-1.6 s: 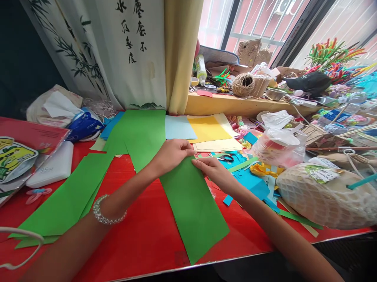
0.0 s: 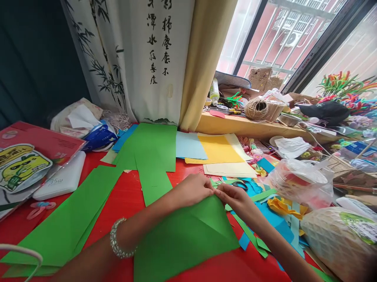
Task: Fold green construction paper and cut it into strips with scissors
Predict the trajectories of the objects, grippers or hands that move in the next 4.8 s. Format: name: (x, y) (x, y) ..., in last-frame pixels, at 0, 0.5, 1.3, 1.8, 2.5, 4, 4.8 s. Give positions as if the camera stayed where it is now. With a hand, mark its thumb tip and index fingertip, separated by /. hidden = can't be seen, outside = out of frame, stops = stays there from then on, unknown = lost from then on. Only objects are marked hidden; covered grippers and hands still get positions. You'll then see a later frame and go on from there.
folded green construction paper sheet: (186, 233) (194, 243) (199, 253) (190, 255) (197, 247) (210, 237) (204, 239)
left hand: (216, 191)/(213, 197) (223, 196)/(219, 198) (215, 209)/(206, 208) (203, 214)/(196, 213) (185, 212)/(180, 215) (183, 224)/(174, 230) (230, 193)/(224, 195)
right hand: (215, 190)/(220, 201) (218, 189)/(224, 200) (219, 189)/(228, 200) (216, 190)/(225, 200) (218, 192)/(225, 201) (229, 183)/(235, 193) (228, 184)/(233, 194)

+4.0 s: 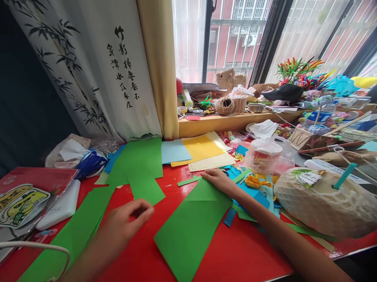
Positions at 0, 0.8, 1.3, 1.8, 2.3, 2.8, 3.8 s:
folded green construction paper sheet: (193, 221) (187, 223) (194, 219) (190, 230) (185, 230) (189, 232) (190, 221)
left hand: (158, 210)/(154, 218) (201, 180)/(198, 183) (182, 202)/(180, 205) (141, 248)/(137, 257) (198, 184)/(201, 185) (196, 189)/(198, 197) (133, 240)/(140, 241)
right hand: (201, 172)/(209, 180) (200, 173)/(207, 181) (204, 171)/(209, 179) (198, 180)/(206, 185) (197, 177)/(203, 186) (198, 178)/(205, 186) (200, 176)/(207, 184)

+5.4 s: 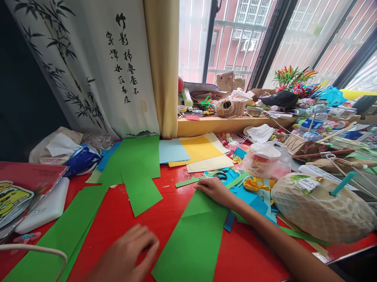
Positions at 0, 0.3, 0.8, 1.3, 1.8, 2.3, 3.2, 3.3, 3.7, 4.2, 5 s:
folded green construction paper sheet: (194, 239) (191, 240) (188, 241) (194, 247) (186, 238) (183, 236) (182, 241) (181, 243) (183, 242) (193, 232) (193, 237)
right hand: (195, 186)/(201, 192) (193, 189)/(197, 197) (193, 192)/(197, 200) (193, 194)/(199, 202) (201, 181)/(207, 190) (199, 183)/(205, 191) (197, 183)/(199, 188) (197, 183)/(199, 188) (199, 183)/(201, 188) (204, 177)/(205, 182) (201, 181)/(203, 186)

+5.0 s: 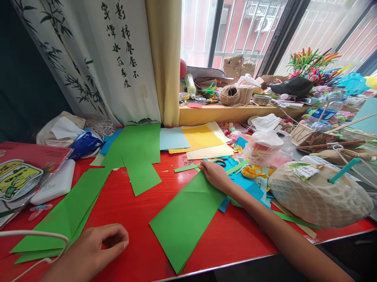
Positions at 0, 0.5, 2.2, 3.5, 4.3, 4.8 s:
folded green construction paper sheet: (188, 215) (176, 227) (175, 213) (183, 207) (174, 220) (170, 222)
left hand: (131, 236)/(126, 247) (193, 177)/(196, 182) unknown
right hand: (199, 167)/(200, 172) (192, 172)/(195, 177) (194, 168)/(202, 175) (200, 162)/(205, 169) (189, 172)/(195, 179) (189, 175)/(194, 182)

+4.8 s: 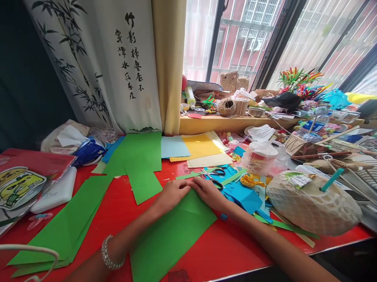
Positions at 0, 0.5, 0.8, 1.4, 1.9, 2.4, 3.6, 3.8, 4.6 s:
folded green construction paper sheet: (173, 231) (181, 227) (181, 223) (178, 227) (180, 225) (178, 228) (184, 220) (179, 227) (184, 222)
left hand: (191, 186)/(195, 190) (177, 202)/(175, 211) (151, 225)/(145, 236) (155, 220)/(157, 224) (196, 184)/(200, 190) (180, 199)/(168, 203) (123, 247)/(125, 259) (140, 230)/(144, 228) (183, 196)/(182, 205)
right hand: (190, 183)/(196, 191) (194, 177)/(201, 185) (194, 178)/(200, 186) (193, 180)/(199, 188) (195, 178)/(202, 187) (194, 179)/(202, 187) (198, 176)/(202, 184) (196, 178)/(201, 186) (198, 178)/(199, 183)

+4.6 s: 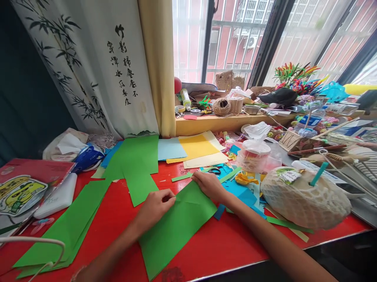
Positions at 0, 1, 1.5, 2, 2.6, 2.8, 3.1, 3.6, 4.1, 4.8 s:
folded green construction paper sheet: (178, 222) (175, 221) (183, 215) (186, 211) (182, 229) (183, 213) (181, 209) (212, 220) (180, 226) (175, 225)
left hand: (176, 196)/(175, 205) (178, 190)/(183, 187) (187, 183)/(190, 187) (153, 216)/(155, 218) (179, 203)/(181, 192) (181, 189)/(181, 195) (173, 188)/(173, 182) (171, 179)/(178, 175) (157, 178)/(154, 182) (169, 281)/(174, 253)
right hand: (192, 178)/(194, 183) (192, 177)/(196, 184) (197, 171)/(203, 178) (198, 169)/(202, 176) (192, 179)/(203, 184) (197, 173)/(200, 178) (197, 175)/(197, 179) (197, 169)/(200, 179) (188, 172)/(194, 177) (218, 274)/(203, 264)

